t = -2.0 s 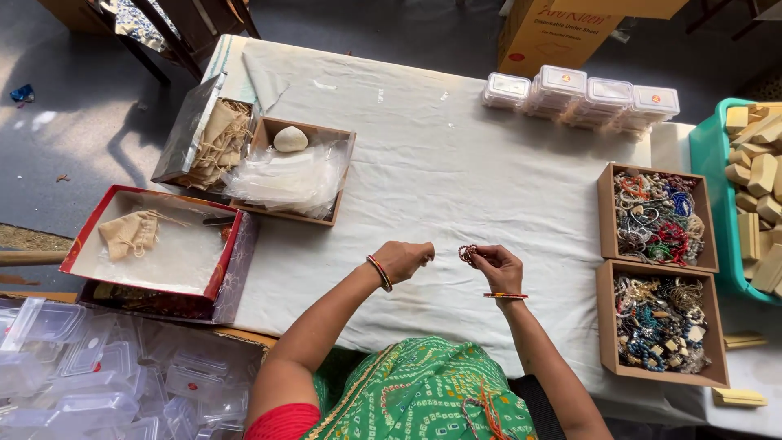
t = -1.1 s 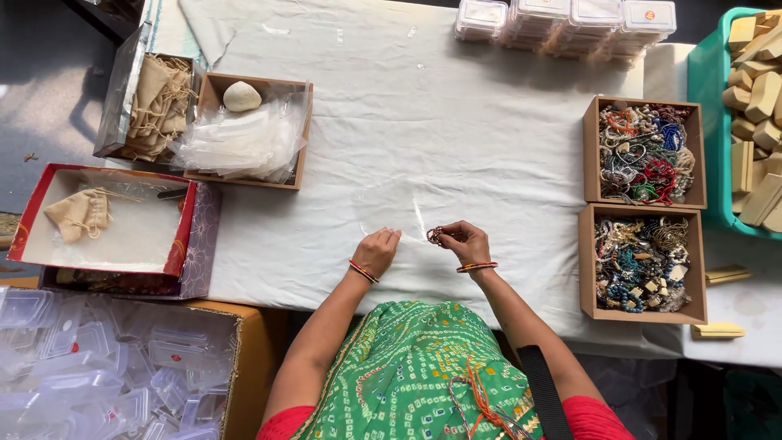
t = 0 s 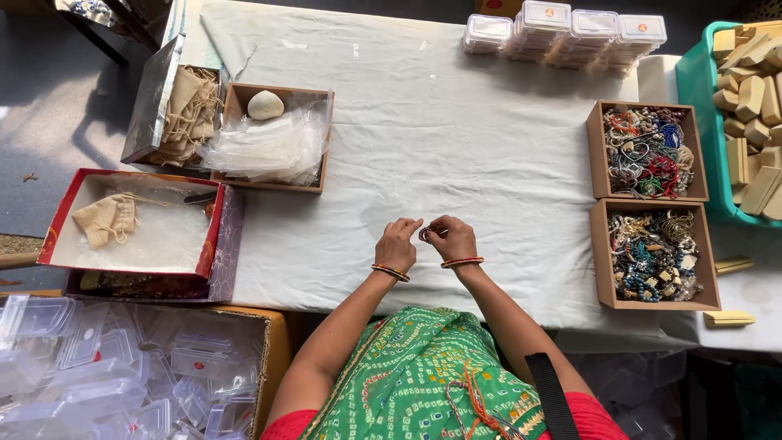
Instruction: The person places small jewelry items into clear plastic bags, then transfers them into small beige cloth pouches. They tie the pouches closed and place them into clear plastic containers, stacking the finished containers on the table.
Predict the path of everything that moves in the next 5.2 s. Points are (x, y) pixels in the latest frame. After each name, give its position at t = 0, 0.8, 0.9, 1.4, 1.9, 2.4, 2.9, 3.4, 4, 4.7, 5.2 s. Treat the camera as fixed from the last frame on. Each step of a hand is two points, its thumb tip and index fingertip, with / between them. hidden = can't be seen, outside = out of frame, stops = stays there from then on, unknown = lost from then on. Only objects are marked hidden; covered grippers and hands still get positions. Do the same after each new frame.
dark beaded bracelet: (425, 233) (412, 243) (412, 237) (400, 205) (397, 228) (412, 219) (455, 226) (464, 219) (478, 210) (484, 212) (483, 220)
small clear plastic bag: (396, 214) (407, 236) (409, 231) (399, 195) (413, 211) (428, 209) (481, 198) (491, 215) (508, 197) (496, 184) (496, 216)
left hand: (406, 241)/(421, 222) (407, 230)/(410, 224) (400, 224)/(402, 211) (362, 205)/(368, 187) (381, 193)/(397, 198) (398, 215)/(408, 199) (451, 203)/(458, 196) (464, 202)/(471, 194) (471, 199)/(474, 195) (486, 196)/(486, 194) (477, 205)/(484, 199)
right hand: (428, 231)/(431, 227) (401, 261)/(412, 243) (401, 251)/(411, 240) (415, 205)/(420, 206) (436, 216)/(437, 213) (455, 223)/(452, 219) (510, 203)/(526, 174) (523, 206)/(523, 200) (515, 203)/(509, 177) (502, 192)/(499, 187) (508, 208)/(502, 202)

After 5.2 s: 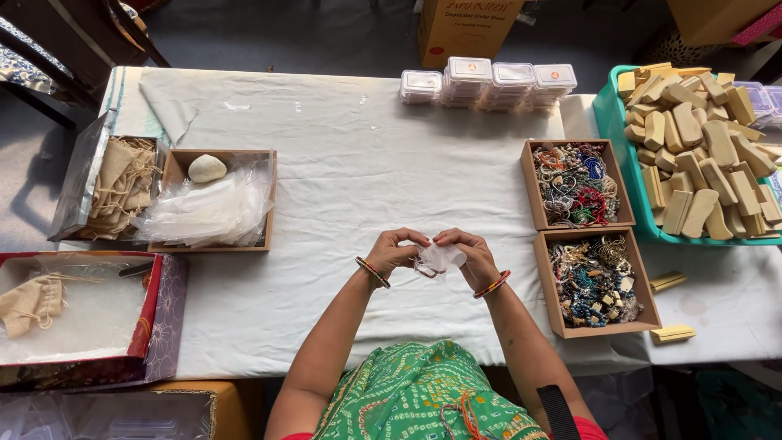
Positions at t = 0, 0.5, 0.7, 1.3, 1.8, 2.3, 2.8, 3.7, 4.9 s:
dark beaded bracelet: (426, 264) (429, 259) (427, 260) (381, 272) (368, 279) (378, 293) (402, 292) (437, 289) (440, 285)
small clear plastic bag: (439, 259) (434, 257) (431, 258) (381, 275) (366, 283) (375, 296) (400, 270) (438, 290) (439, 285)
beige cloth drawstring pouch: (31, 303) (31, 303) (31, 303) (31, 303) (45, 289) (204, 205) (411, 259) (423, 255) (417, 255)
left hand: (420, 249)/(426, 243) (428, 246)/(430, 244) (428, 251)/(426, 245) (293, 256)/(278, 244) (106, 289)/(77, 274) (208, 225)/(210, 220) (396, 259)/(395, 257) (421, 277)/(434, 263) (418, 280)/(417, 273)
right hand: (448, 250)/(442, 245) (443, 257)/(437, 243) (445, 252)/(437, 242) (388, 265)/(382, 255) (376, 267)/(372, 260) (391, 285)/(381, 276) (419, 274)/(403, 269) (449, 285)/(452, 284) (437, 278)/(447, 278)

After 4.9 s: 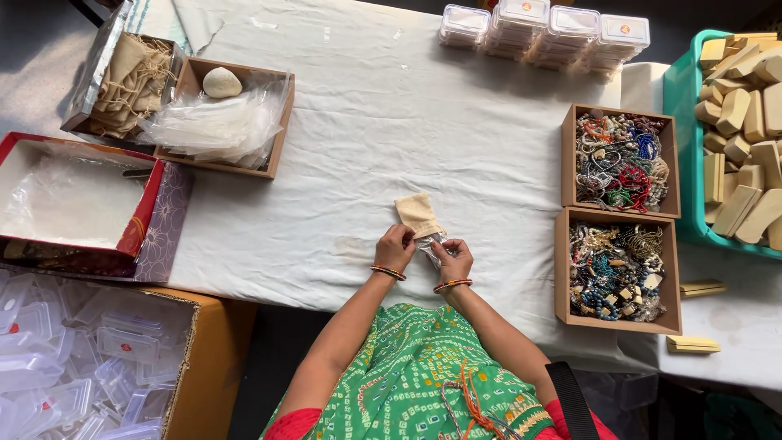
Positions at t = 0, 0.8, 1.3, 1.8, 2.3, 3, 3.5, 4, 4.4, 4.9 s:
dark beaded bracelet: (435, 249) (430, 238) (427, 240) (424, 242) (421, 245) (405, 240) (386, 233) (353, 227) (339, 230) (355, 235)
small clear plastic bag: (434, 249) (430, 238) (427, 241) (424, 243) (421, 246) (406, 243) (389, 238) (356, 232) (342, 236) (356, 241)
beige cloth drawstring pouch: (418, 215) (413, 209) (420, 211) (421, 208) (422, 210) (382, 197) (80, 191) (98, 207) stops
left hand: (412, 239)/(412, 233) (415, 234)/(409, 231) (415, 238)/(413, 233) (412, 237)/(411, 233) (416, 236)/(414, 226) (374, 205)/(369, 207) (71, 196)/(46, 186) (91, 162)/(73, 155) (111, 90)/(99, 78) (117, 78)/(112, 81)
right hand: (433, 242)/(444, 243) (429, 235)/(441, 237) (419, 246)/(419, 237) (418, 254)/(420, 231) (432, 239)/(431, 233) (414, 238)/(418, 226) (393, 230)/(396, 217) (357, 221)/(362, 210) (342, 225)/(349, 215) (359, 230)/(367, 222)

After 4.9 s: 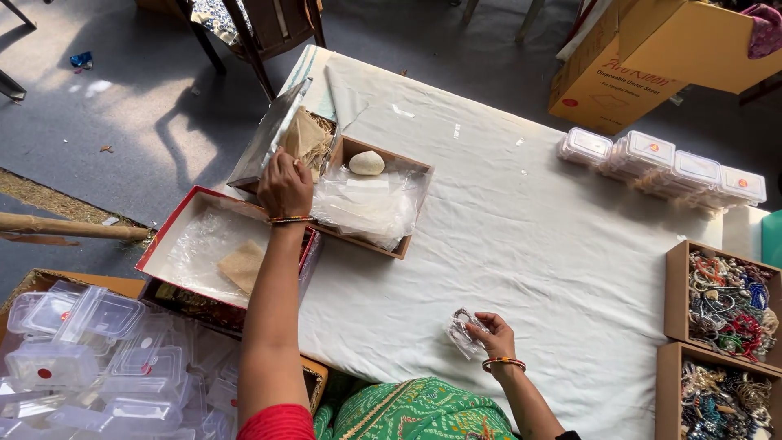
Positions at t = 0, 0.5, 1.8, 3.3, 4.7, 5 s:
dark beaded bracelet: (463, 328) (490, 300) (562, 338) (547, 326) (562, 363) (564, 366)
small clear plastic bag: (464, 335) (491, 306) (562, 344) (568, 351) (578, 347) (574, 354)
beige cloth drawstring pouch: (303, 134) (473, 261) (529, 325) stops
left hand: (296, 158)/(290, 160) (464, 270)/(470, 255) (549, 345)/(555, 325) (541, 327)/(533, 319) (562, 348)/(561, 342) (567, 355)/(567, 346)
right hand: (470, 325)/(475, 316) (506, 299)/(497, 293) (587, 351)/(576, 331) (564, 380)/(579, 340) (577, 353)/(574, 346) (575, 356)/(573, 351)

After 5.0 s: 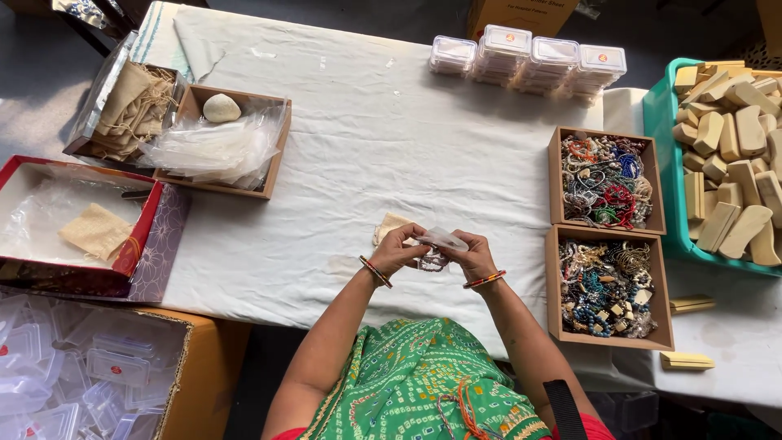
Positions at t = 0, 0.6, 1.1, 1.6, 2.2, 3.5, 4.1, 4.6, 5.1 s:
dark beaded bracelet: (431, 259) (426, 244) (426, 257) (421, 261) (417, 257) (414, 283) (422, 282) (429, 281) (423, 271)
small clear plastic bag: (439, 246) (433, 235) (428, 243) (421, 259) (417, 257) (414, 283) (422, 282) (429, 281) (421, 269)
beige cloth drawstring pouch: (392, 227) (392, 227) (392, 227) (392, 227) (392, 227) (404, 232) (400, 230) (405, 241) (406, 237)
left hand: (428, 246)/(429, 239) (414, 242)/(418, 242) (419, 253)/(418, 245) (416, 252)/(415, 245) (407, 246)/(411, 249) (398, 250)/(399, 247) (396, 241)/(391, 228) (392, 250)/(388, 246) (401, 258)/(398, 251)
right hand: (443, 249)/(441, 244) (434, 252)/(433, 244) (435, 249)/(427, 243) (432, 251)/(429, 249) (428, 257)/(427, 248) (414, 279)/(409, 275) (421, 258)/(422, 254) (433, 271)/(429, 271) (429, 260)/(428, 261)

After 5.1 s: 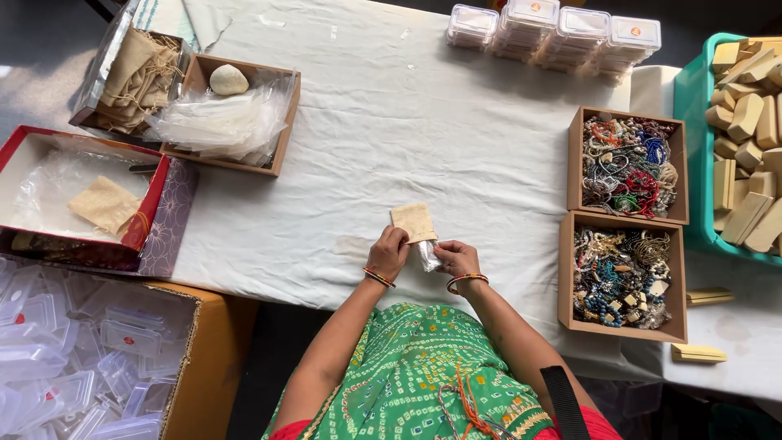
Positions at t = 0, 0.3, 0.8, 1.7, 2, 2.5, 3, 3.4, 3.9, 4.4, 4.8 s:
dark beaded bracelet: (429, 258) (424, 255) (424, 248) (428, 241) (425, 240) hidden hidden hidden hidden hidden hidden
left hand: (407, 243)/(405, 237) (407, 250)/(409, 243) (423, 240)/(410, 222) (417, 237)/(411, 225) (415, 230)/(396, 215) (417, 224)/(421, 222) (423, 221)/(423, 215) (433, 246)/(434, 241) (423, 256)/(404, 225) (410, 248)/(413, 242) (409, 244)/(410, 241)
right hand: (435, 247)/(434, 247) (428, 242)/(434, 235) (429, 238)/(435, 228) (425, 243)/(440, 220) (424, 244)/(439, 225) (429, 238)/(444, 230) (430, 238)/(443, 228) (441, 244)/(439, 232) (426, 257)/(417, 243) (420, 245)/(418, 236) (426, 262)/(420, 237)

